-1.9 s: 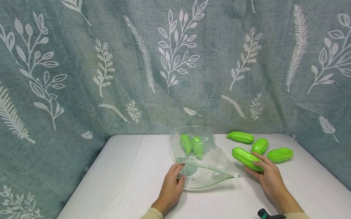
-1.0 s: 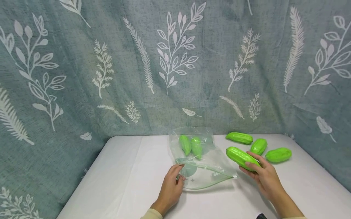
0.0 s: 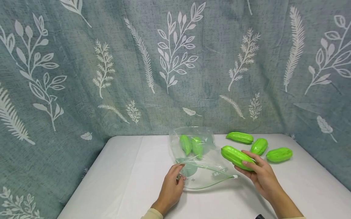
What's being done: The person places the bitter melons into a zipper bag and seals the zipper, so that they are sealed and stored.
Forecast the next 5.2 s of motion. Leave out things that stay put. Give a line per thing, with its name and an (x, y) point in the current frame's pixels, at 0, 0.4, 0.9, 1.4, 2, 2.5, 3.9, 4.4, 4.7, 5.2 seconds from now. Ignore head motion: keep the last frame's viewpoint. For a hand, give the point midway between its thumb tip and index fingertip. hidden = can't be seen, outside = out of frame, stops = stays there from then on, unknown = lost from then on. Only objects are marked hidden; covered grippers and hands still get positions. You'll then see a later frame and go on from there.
green bitter melon: (237, 158) (235, 159) (233, 159) (230, 162) (227, 165) (225, 166) (212, 180) (209, 180) (209, 175) (206, 174)
right hand: (243, 153) (240, 154) (239, 155) (236, 156) (232, 159) (230, 161) (217, 174) (214, 174) (214, 170) (212, 170)

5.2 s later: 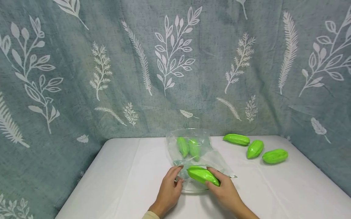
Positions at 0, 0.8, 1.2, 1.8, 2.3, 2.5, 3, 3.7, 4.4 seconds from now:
green bitter melon: (203, 176) (198, 171) (197, 166) (202, 166) (203, 163) (202, 162) (204, 159) (205, 158) (202, 155)
right hand: (209, 172) (203, 167) (204, 168) (208, 165) (210, 161) (208, 160) (212, 160) (210, 158) (207, 154)

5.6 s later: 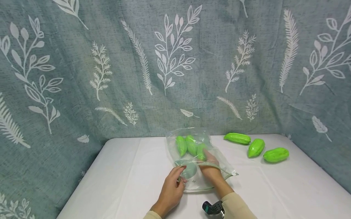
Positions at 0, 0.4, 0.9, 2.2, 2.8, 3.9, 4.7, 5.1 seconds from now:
right hand: (205, 153) (204, 152) (205, 152) (207, 155) (201, 161) (196, 176) (215, 175) (224, 171)

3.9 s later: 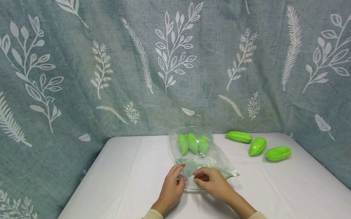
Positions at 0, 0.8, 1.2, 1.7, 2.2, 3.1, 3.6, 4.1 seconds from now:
right hand: (197, 175) (217, 173) (225, 169) (237, 162) (250, 161) (262, 160) (266, 162) (268, 161)

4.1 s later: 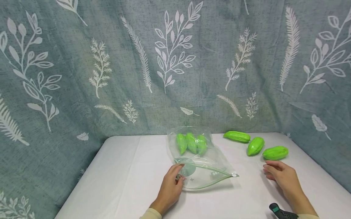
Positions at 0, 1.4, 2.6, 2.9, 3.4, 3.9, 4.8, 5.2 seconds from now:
right hand: (266, 161) (284, 149) (281, 147) (281, 148) (284, 149) (287, 150) (284, 150) (280, 150)

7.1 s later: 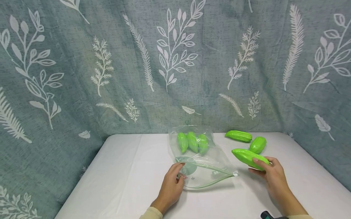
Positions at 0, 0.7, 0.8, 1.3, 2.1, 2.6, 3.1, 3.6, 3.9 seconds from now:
green bitter melon: (251, 159) (248, 160) (247, 159) (244, 160) (235, 163) (220, 172) (208, 185) (208, 181) (208, 181)
right hand: (257, 155) (252, 155) (252, 155) (251, 156) (242, 159) (229, 166) (217, 178) (216, 175) (217, 175)

